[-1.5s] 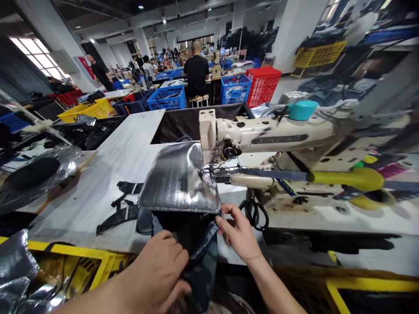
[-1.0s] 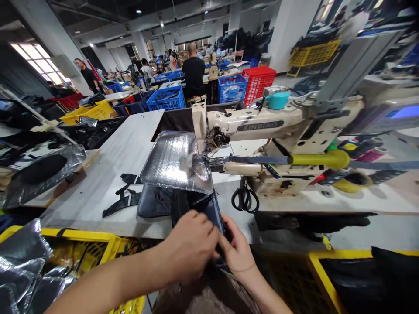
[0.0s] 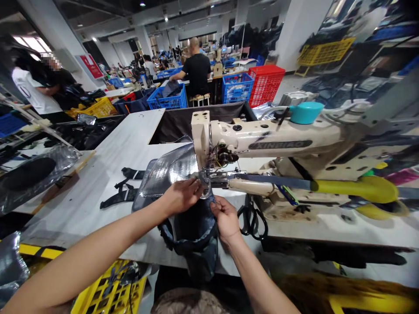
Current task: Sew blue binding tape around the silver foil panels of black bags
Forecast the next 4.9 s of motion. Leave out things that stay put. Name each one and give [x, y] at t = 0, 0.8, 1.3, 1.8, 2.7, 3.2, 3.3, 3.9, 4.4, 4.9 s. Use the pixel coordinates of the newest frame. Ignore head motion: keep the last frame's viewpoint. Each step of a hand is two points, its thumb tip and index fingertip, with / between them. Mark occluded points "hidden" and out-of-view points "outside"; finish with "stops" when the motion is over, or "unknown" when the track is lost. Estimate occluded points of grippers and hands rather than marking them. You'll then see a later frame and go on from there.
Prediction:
black bag with silver foil panel: [175, 190] [178, 181] [164, 190] [164, 186] [149, 190] [134, 200] [140, 203] [162, 214] [154, 199] [157, 187]
left hand: [198, 194]/[203, 187] [188, 186]/[199, 181] unknown
right hand: [210, 203]/[208, 199] [206, 197]/[205, 197] [208, 192]/[209, 196] [208, 184]/[207, 195] [146, 214]/[146, 202] outside/[157, 300] unknown

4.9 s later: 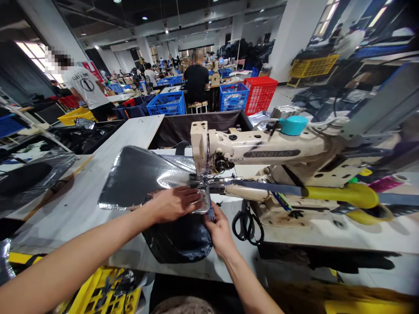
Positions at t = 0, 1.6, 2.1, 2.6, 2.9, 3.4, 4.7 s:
black bag with silver foil panel: [157, 192] [166, 235] [168, 236] [162, 225] [160, 226] [166, 227] [167, 172]
left hand: [191, 211]/[203, 207] [203, 209]/[201, 210] unknown
right hand: [203, 214]/[204, 199] [205, 202]/[206, 191] [205, 200]/[205, 191] [204, 207]/[204, 204] [194, 264]/[195, 238] [209, 307]/[208, 262] [203, 200]/[204, 189]

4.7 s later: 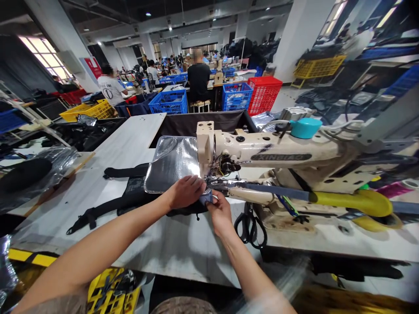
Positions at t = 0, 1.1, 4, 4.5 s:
black bag with silver foil panel: [170, 173] [154, 192] [153, 206] [152, 207]
left hand: [199, 192]/[205, 187] [204, 203]/[205, 201] [201, 258]/[227, 225] [202, 230]/[213, 219]
right hand: [206, 203]/[207, 191] [208, 204]/[210, 210] unknown

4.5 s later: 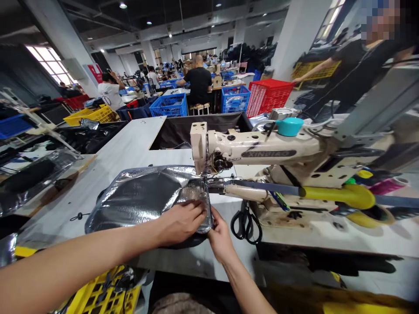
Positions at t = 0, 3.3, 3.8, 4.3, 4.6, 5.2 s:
black bag with silver foil panel: [151, 202] [159, 247] [159, 241] [162, 232] [165, 212] [170, 199]
right hand: [201, 224]/[203, 202] [205, 201]/[207, 209] [204, 206]/[210, 221] [202, 205]/[209, 219] [202, 189]/[207, 201] unknown

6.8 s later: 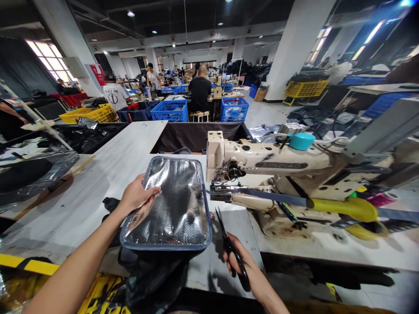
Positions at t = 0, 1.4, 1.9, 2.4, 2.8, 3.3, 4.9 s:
black bag with silver foil panel: [169, 212] [179, 214] [182, 215] [181, 214] [180, 212] [179, 215] [171, 202]
black scissors: [231, 249] [235, 240] stops
left hand: [159, 187]/[150, 176] [168, 186]/[163, 172] [214, 200]/[213, 199] [219, 197]/[217, 201] [217, 200]/[215, 202] [197, 192]/[198, 190] [153, 180]/[146, 174]
right hand: [228, 250]/[224, 233] [215, 200]/[213, 194] [222, 201]/[219, 200] [223, 199]/[222, 197] [223, 199]/[220, 200] [223, 198]/[219, 200] unknown

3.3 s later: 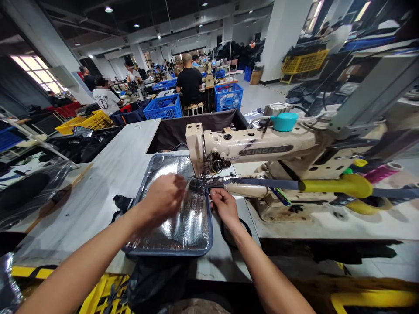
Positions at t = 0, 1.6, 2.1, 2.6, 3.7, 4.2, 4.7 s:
black bag with silver foil panel: [170, 214] [163, 202] [138, 217] [139, 217] [139, 183] [173, 136] hidden
black scissors: [234, 231] [234, 231] [234, 231] [227, 225] hidden [227, 232] [217, 228]
left hand: [183, 190]/[185, 187] [142, 183]/[136, 178] [112, 201]/[106, 197] [112, 202]/[106, 199] [133, 160]/[124, 145] [193, 175]/[194, 169] [202, 189]/[200, 183]

